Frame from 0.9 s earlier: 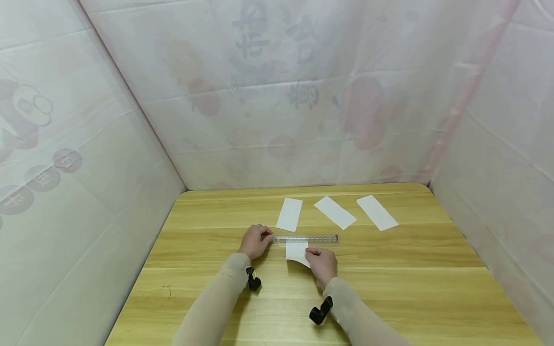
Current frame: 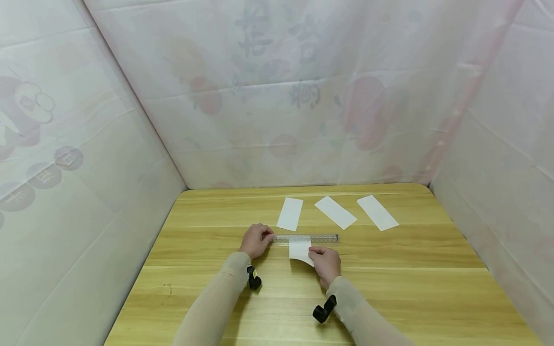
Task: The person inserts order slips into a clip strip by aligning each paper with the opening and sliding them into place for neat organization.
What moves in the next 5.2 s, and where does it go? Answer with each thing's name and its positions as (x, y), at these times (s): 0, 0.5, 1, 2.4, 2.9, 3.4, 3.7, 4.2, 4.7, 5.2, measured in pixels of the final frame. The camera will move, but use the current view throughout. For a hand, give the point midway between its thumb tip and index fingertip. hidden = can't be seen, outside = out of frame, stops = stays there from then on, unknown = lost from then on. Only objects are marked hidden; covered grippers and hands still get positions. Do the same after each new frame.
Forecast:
white paper order slip: (301, 251) (303, 251) (305, 251) (304, 253) (305, 253) (308, 254) (309, 254) stops
right hand: (316, 253) (318, 253) (321, 253) (318, 259) (319, 258) (322, 258) (323, 258) stops

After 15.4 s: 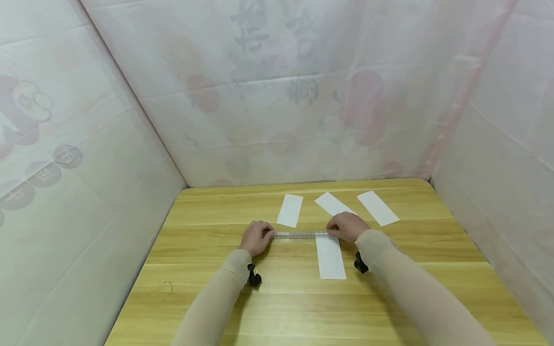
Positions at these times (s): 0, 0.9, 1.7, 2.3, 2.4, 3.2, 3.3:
clear clip strip: (297, 235) (309, 236) stops
white paper order slip: (331, 256) (352, 258) stops
left hand: (282, 234) (275, 237) (276, 235) (276, 235) (276, 235) (285, 218) unknown
right hand: (337, 234) (361, 235) (367, 230) (364, 233) stops

